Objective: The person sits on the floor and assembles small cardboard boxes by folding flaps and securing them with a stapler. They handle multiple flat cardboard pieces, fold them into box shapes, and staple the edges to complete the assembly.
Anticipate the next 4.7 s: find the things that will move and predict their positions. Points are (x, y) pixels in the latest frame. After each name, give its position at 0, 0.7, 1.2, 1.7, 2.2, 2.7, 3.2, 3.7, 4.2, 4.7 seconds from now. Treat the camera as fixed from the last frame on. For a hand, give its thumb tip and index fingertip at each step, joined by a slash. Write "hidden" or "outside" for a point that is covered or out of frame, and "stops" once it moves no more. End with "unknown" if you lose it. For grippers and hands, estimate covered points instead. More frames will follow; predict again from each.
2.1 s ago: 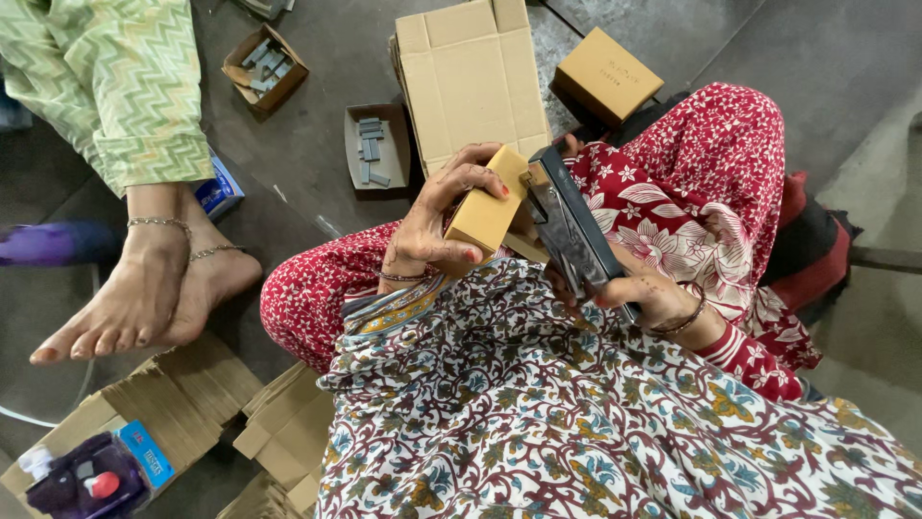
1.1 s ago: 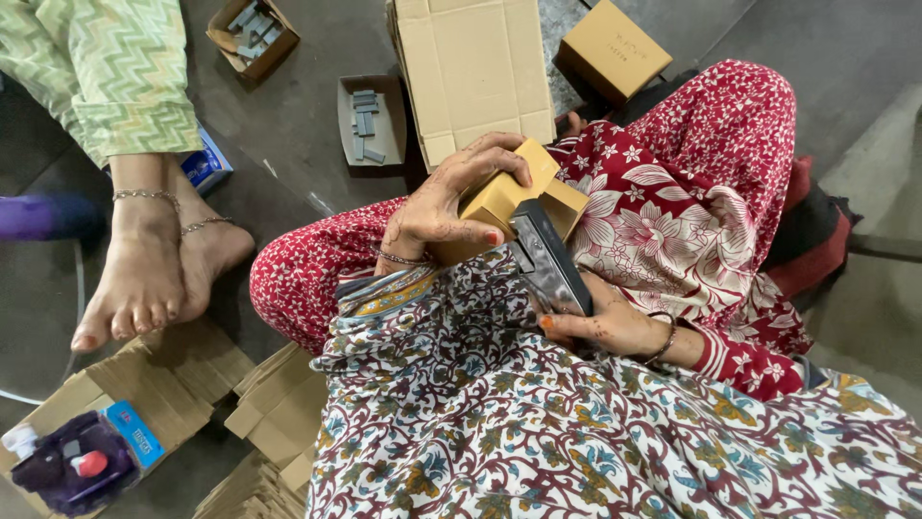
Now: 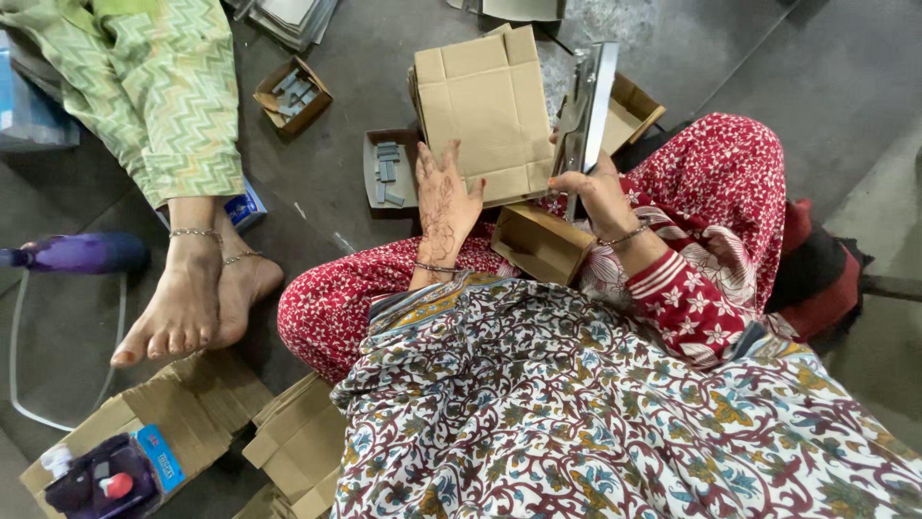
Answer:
metal plier stapler: (586, 115) (573, 112) (588, 89) (549, 96) (500, 104) (500, 104) (500, 104) (518, 117) (584, 237) (575, 239)
creased cardboard box blank: (484, 115) (503, 110) (438, 70) (526, 112) (531, 211) (520, 223) (504, 220) (463, 199) (476, 209) (491, 217)
left hand: (485, 180)/(454, 133) (504, 173)/(484, 123) (422, 149)/(410, 123) (482, 173)/(475, 138) (467, 170)/(479, 146) (462, 175)/(479, 138) (452, 175)/(495, 143) (426, 198)/(462, 141) (463, 239)/(488, 179) (496, 254)/(509, 197)
right hand: (555, 179)/(555, 143) (553, 179)/(552, 147) (565, 157)/(571, 115) (642, 59)/(592, 56) (568, 150)/(558, 126) (514, 167)/(522, 149) (535, 135)/(517, 116) (528, 161)/(549, 105) (633, 297)/(560, 270) (598, 302)/(557, 276)

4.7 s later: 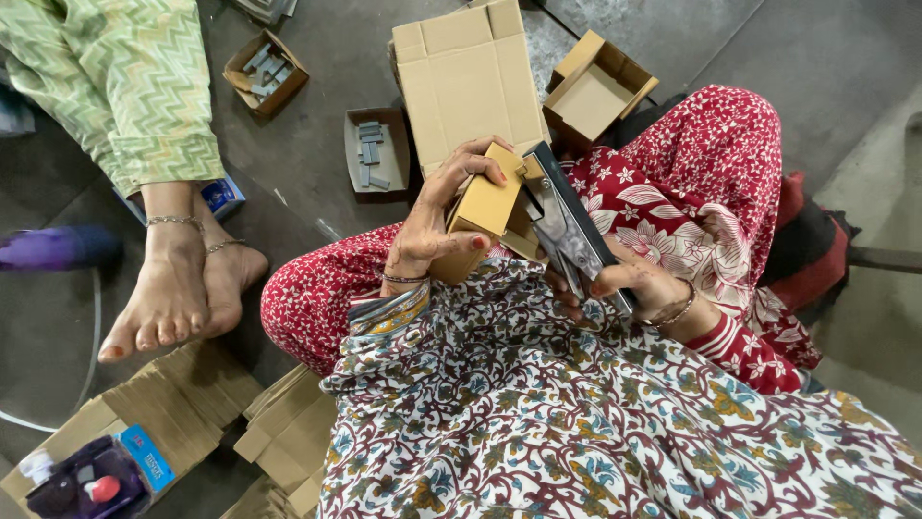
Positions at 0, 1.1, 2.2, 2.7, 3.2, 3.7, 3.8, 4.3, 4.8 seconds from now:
metal plier stapler: (571, 228) (548, 264) (499, 93) stops
creased cardboard box blank: (483, 209) (487, 222) (536, 164) (534, 214) (526, 189) (527, 217) (533, 214) (470, 182) (447, 178)
left hand: (488, 245)/(500, 183) (501, 250)/(522, 192) (468, 188)/(455, 108) (492, 200)/(519, 162) (479, 188)/(489, 133) (513, 180)/(519, 130) (477, 168)/(528, 142) (387, 136)/(448, 103) (380, 162)/(420, 108)
right hand: (593, 290)/(551, 263) (552, 327)/(547, 318) (592, 114)/(580, 101) (563, 162)/(532, 160) (547, 181)/(547, 124) (537, 165)/(549, 153) (544, 154)/(556, 144) (522, 108)/(546, 45) (522, 155)/(545, 77)

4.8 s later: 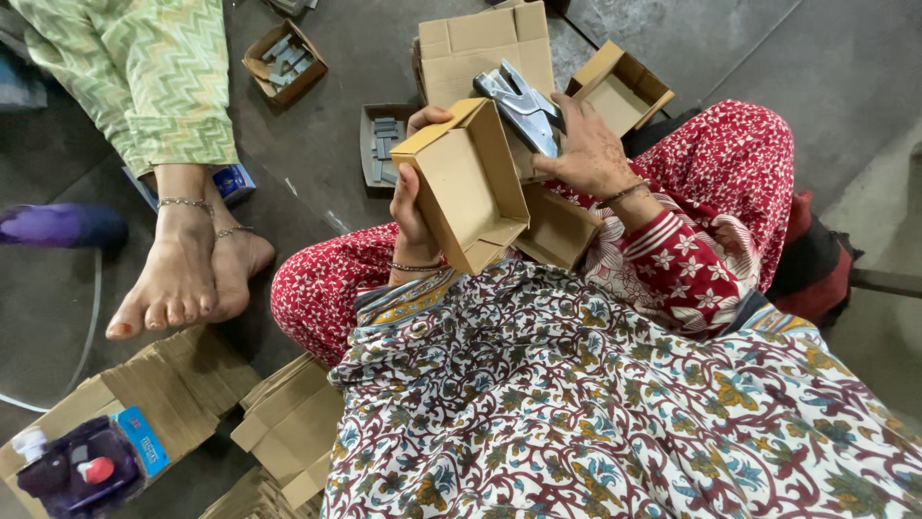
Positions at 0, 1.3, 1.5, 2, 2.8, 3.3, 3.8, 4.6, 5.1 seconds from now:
metal plier stapler: (521, 108) (584, 220) (582, 220) (562, 239) (561, 266) (665, 187) (561, 102) (563, 99) (536, 96)
creased cardboard box blank: (464, 185) (491, 205) (493, 206) (492, 219) (501, 205) (606, 120) stops
creased cardboard box blank: (483, 61) (483, 61) (483, 61) (483, 61) (483, 61) (483, 61) (490, 90) (486, 92) (432, 66)
left hand: (401, 165)/(441, 115) (495, 246)/(506, 180) (497, 252)/(505, 188) (504, 261)/(516, 195) (515, 247)/(519, 179) (497, 155)/(481, 125) (487, 167)/(463, 114) (456, 143)/(423, 93) (409, 136)/(388, 99)
right hand: (532, 166)/(558, 92) (611, 280)/(554, 245) (605, 286)/(553, 248) (562, 311)/(539, 287) (561, 332)/(537, 297) (600, 252)/(606, 193) (540, 169)/(546, 128) (545, 166)/(551, 117) (515, 144)/(525, 108)

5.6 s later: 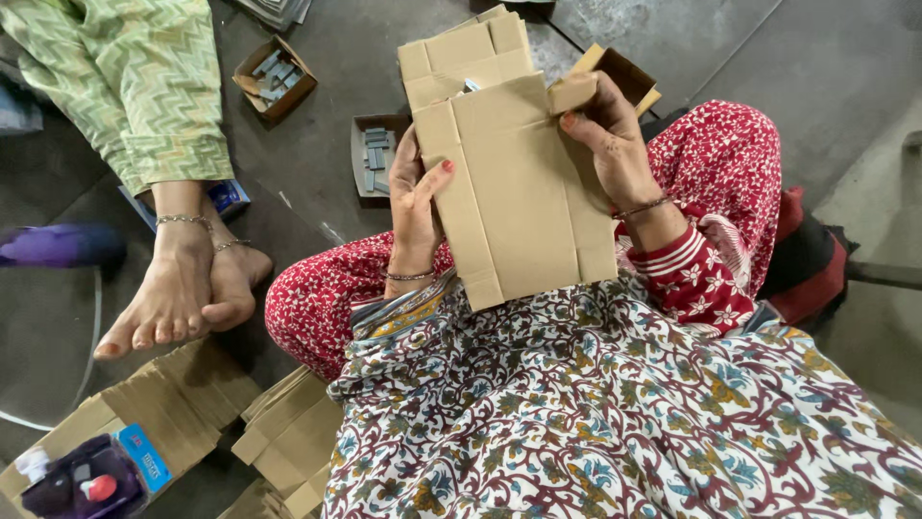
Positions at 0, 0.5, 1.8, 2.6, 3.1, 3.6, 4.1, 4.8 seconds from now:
metal plier stapler: (471, 87) (471, 87) (496, 122) (575, 233) (565, 231) (552, 268) (544, 268) (518, 176)
creased cardboard box blank: (516, 190) (515, 220) (448, 194) (482, 210) (487, 215) (485, 222) (481, 222) (471, 126)
left hand: (448, 173)/(433, 126) (466, 159)/(478, 133) (388, 187)/(433, 128) (478, 249)/(490, 178) (502, 260)/(507, 187) (497, 262)/(507, 194) (491, 255)/(504, 188) (421, 205)/(340, 111)
right hand: (567, 120)/(563, 94) (513, 170)/(520, 128) (518, 172)/(530, 109) (607, 302)/(547, 268) (579, 299)/(562, 284) (590, 347)/(541, 307) (554, 333)/(533, 305) (555, 108)/(543, 91)

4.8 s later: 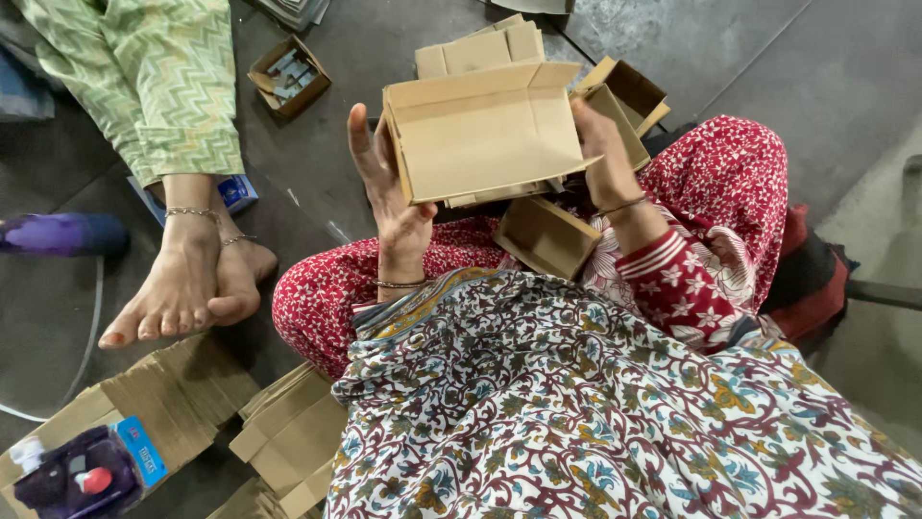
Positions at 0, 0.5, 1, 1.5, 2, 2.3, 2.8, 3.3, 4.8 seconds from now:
metal plier stapler: (529, 185) (512, 114) (512, 114) (512, 114) (512, 114) (512, 114) (517, 119) (609, 200) (636, 174)
creased cardboard box blank: (487, 133) (540, 217) (540, 217) (520, 213) (534, 217) (517, 226) (467, 196) (476, 208) (486, 222)
left hand: (433, 208)/(357, 113) (507, 204)/(518, 146) (516, 191)/(519, 150) (493, 179)/(483, 147) (495, 176)/(522, 147) (466, 184)/(519, 151) (397, 186)/(441, 134) (446, 241)/(466, 167) (459, 262)/(490, 172)
right hand: (565, 119)/(553, 102) (576, 185)/(567, 168) (583, 167)/(547, 162) (537, 203)/(545, 172) (548, 160)/(564, 156) (552, 144)/(550, 128) (525, 171)/(550, 114) (645, 255)/(575, 221) (616, 266)/(568, 182)

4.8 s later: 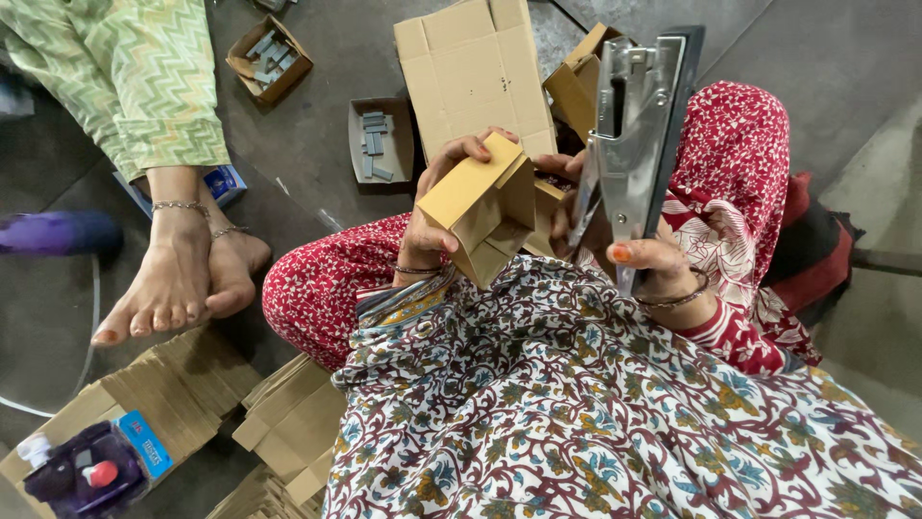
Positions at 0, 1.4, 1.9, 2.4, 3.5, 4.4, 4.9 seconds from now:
metal plier stapler: (637, 151) (572, 229) (566, 245) (552, 269) (617, 194) (582, 88) (572, 89)
creased cardboard box blank: (481, 206) (492, 204) (497, 215) (504, 215) (583, 85) outside outside
creased cardboard box blank: (470, 78) (470, 78) (470, 78) (470, 78) (470, 78) (480, 73) (499, 57)
left hand: (454, 249)/(484, 153) (505, 261)/(513, 174) (508, 257)/(522, 172) (510, 260)/(529, 178) (540, 175)/(563, 143) (476, 157)/(443, 111) (496, 145)/(460, 92)
right hand: (617, 249)/(566, 162) (581, 297)/(554, 261) (579, 318)/(541, 280) (547, 324)/(546, 314) (580, 252)/(566, 206) (551, 145)/(549, 102) (550, 144)/(545, 122)

